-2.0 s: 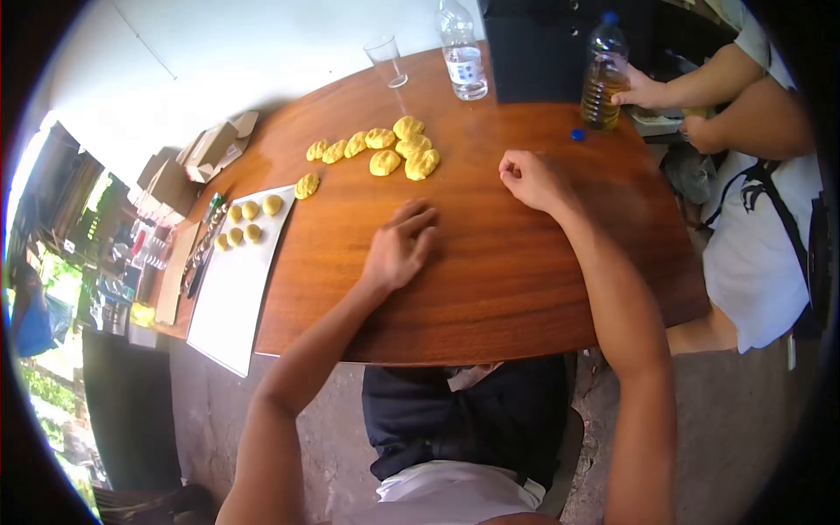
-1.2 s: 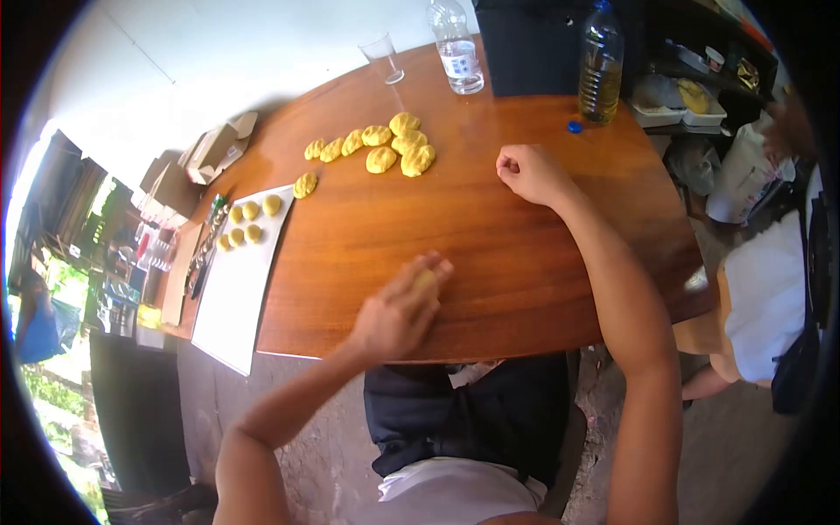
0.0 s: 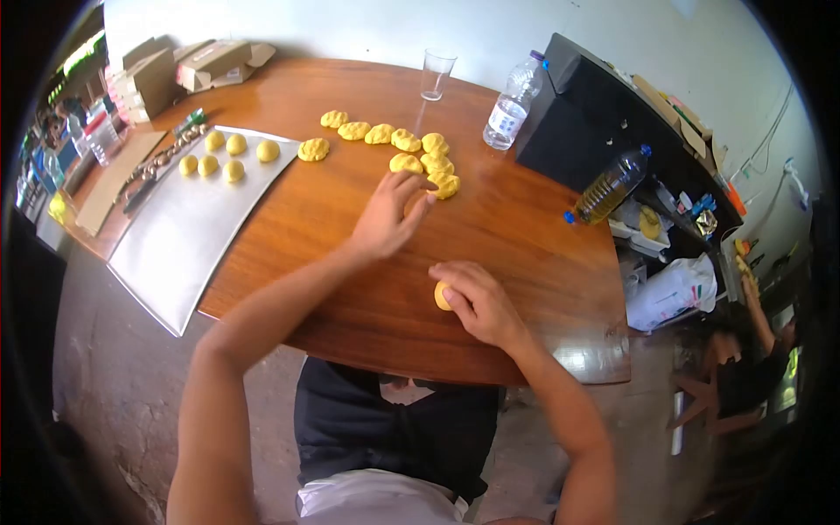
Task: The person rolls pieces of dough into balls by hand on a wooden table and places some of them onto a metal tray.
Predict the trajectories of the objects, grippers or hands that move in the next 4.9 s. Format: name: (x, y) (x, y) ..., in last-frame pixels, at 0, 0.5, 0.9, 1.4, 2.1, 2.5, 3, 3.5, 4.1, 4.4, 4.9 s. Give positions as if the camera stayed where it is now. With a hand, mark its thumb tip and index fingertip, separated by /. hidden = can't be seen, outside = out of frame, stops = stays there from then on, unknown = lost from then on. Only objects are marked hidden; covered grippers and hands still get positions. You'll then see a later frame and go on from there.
smooth yellow dough ball: (445, 295) (440, 279) (475, 293) (474, 280) (442, 276) (423, 274) (430, 274) (433, 277) (458, 295) (448, 253) (454, 254)
left hand: (432, 199)/(431, 190) (398, 186)/(399, 179) (399, 187)/(400, 183) (400, 187)/(398, 184) (397, 187)/(394, 184) (397, 191)/(395, 188) (397, 191)/(395, 189) (399, 195)/(398, 188) (402, 195)/(396, 191) stops
right hand: (450, 289)/(445, 265) (420, 271)/(425, 251) (459, 286)/(463, 270) (457, 273)/(462, 253) (410, 305)/(412, 280) (398, 276)/(401, 248) (407, 277)/(411, 254) (411, 283)/(420, 267) (437, 310)/(450, 294) (424, 248)/(435, 238) (430, 247)/(441, 247)

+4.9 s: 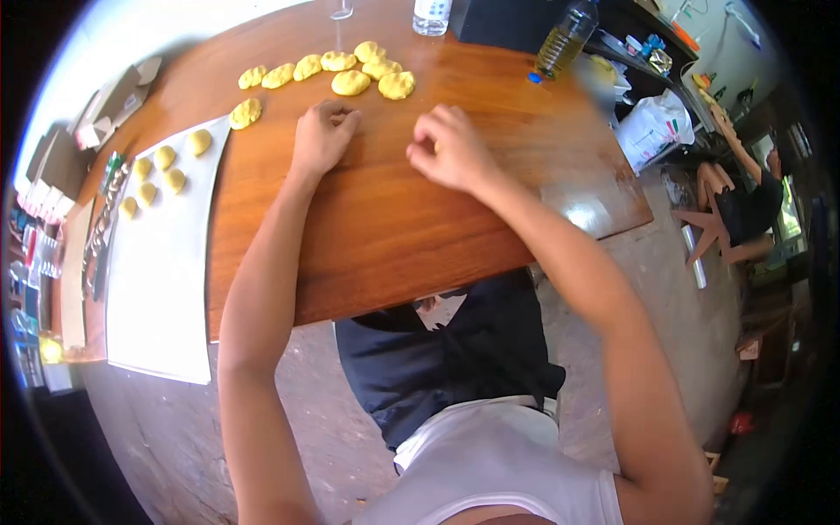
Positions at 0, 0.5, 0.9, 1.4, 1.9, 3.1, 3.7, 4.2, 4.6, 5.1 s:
smooth yellow dough ball: (442, 144) (449, 142) (454, 141) (457, 142) (450, 147) (457, 205) (422, 197) (428, 193) (426, 204) (425, 219)
left hand: (357, 113)/(349, 113) (358, 116)/(350, 117) (360, 114)/(352, 115) (362, 114)/(352, 115) (360, 115)/(352, 115) (461, 214)/(469, 188) (422, 210)/(424, 178) (439, 186)/(439, 179) (448, 214)/(449, 204) (432, 220)/(433, 207)
right hand: (414, 148)/(426, 142) (409, 171)/(419, 159) (429, 143)/(439, 134) (428, 147)/(442, 134) (422, 151)/(430, 134) (494, 86)/(492, 89) (490, 86)/(488, 90) stops

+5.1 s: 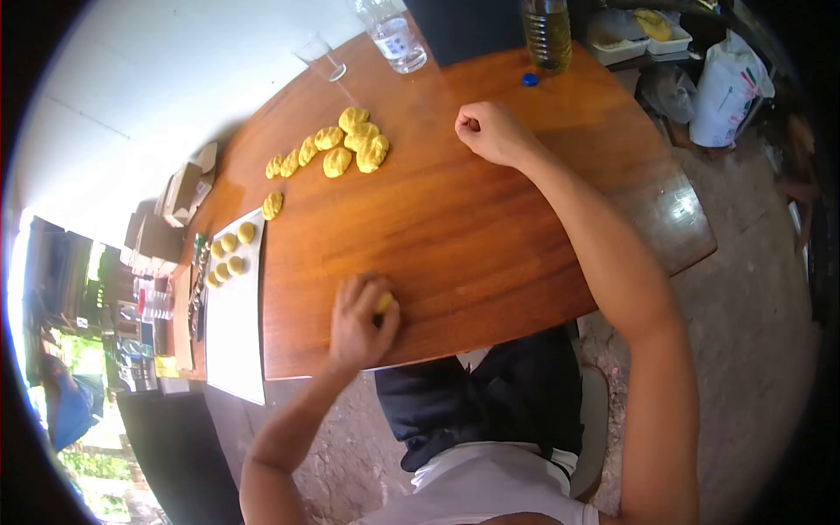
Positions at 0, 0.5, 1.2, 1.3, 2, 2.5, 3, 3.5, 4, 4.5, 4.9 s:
smooth yellow dough ball: (382, 303) (374, 307) (390, 230) (407, 240) (381, 270) (380, 307) (351, 300) (367, 286) (384, 308) (364, 296) (395, 266)
left hand: (392, 302)/(390, 291) (388, 305)/(380, 294) (408, 216)/(402, 202) (426, 231)/(421, 214) (398, 284)/(392, 268) (399, 292)/(394, 283) (368, 286)/(363, 284) (380, 288)/(374, 278) (402, 297)/(397, 289) (375, 293)/(373, 275) (411, 264)/(409, 253)

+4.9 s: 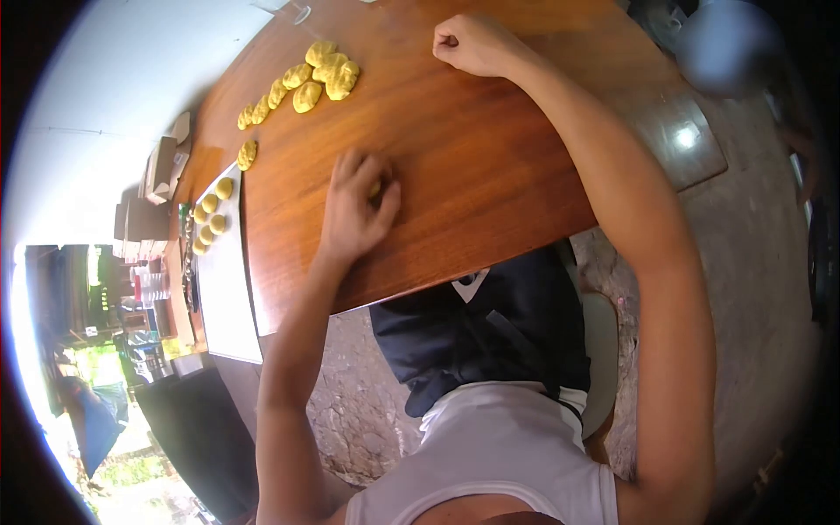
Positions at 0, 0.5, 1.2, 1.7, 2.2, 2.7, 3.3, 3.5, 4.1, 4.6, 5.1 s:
smooth yellow dough ball: (374, 189) (362, 201) (346, 218) (351, 221) (355, 233) (365, 228) (368, 213) (360, 160) (387, 157) (357, 164) (357, 183)
left hand: (391, 185)/(387, 173) (401, 182)/(397, 162) (369, 238)/(363, 215) (376, 229)/(363, 215) (379, 219)/(367, 212) (392, 245)/(385, 224) (388, 225)/(375, 182) (380, 142)/(369, 116) (409, 144)/(408, 116) (366, 147)/(363, 128) (337, 140)/(333, 120)

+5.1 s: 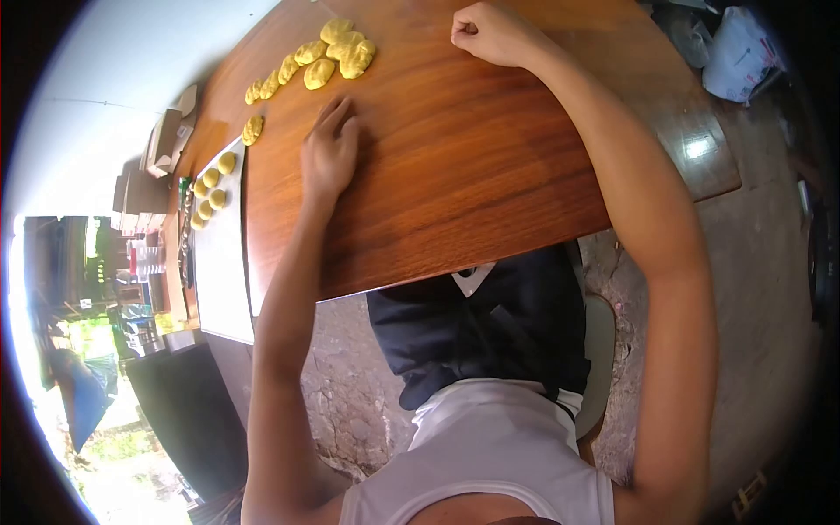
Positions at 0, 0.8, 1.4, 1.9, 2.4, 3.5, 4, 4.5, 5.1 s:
smooth yellow dough ball: (366, 165) (365, 200) (353, 190) hidden hidden (364, 177) (358, 152) (366, 163) (383, 183)
left hand: (348, 119)/(345, 98) (375, 207)/(364, 163) (366, 192)/(356, 161) (387, 183)/(390, 160) (418, 174)/(407, 165) (380, 182)/(369, 166) (369, 164)/(351, 116) (297, 112)/(298, 99) (319, 115)/(325, 108)
right hand: (458, 32)/(464, 36) (457, 37)/(466, 41) (457, 37)/(468, 39) (458, 35)/(463, 39) (460, 36)/(464, 40) (462, 36)/(469, 37) (482, 48)/(483, 46) (389, 176)/(361, 143) (388, 202)/(390, 172)

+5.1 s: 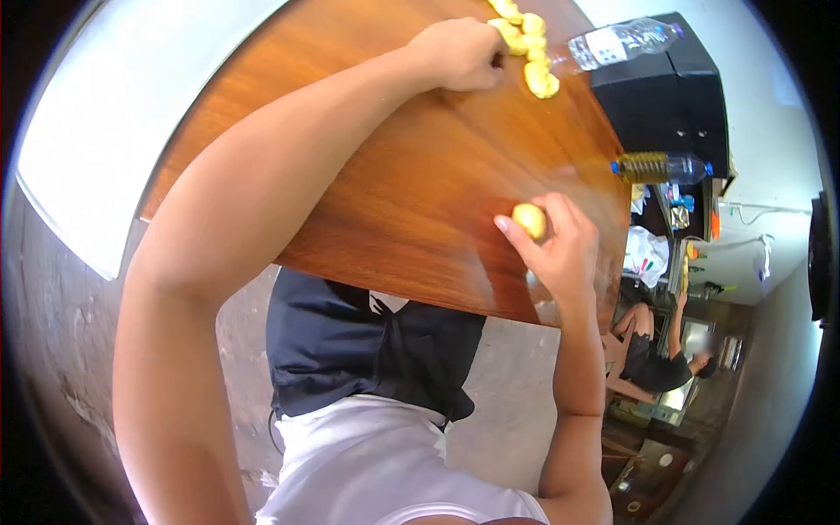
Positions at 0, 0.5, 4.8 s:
right hand: (503, 230)/(530, 214) (496, 251)/(482, 224) unknown

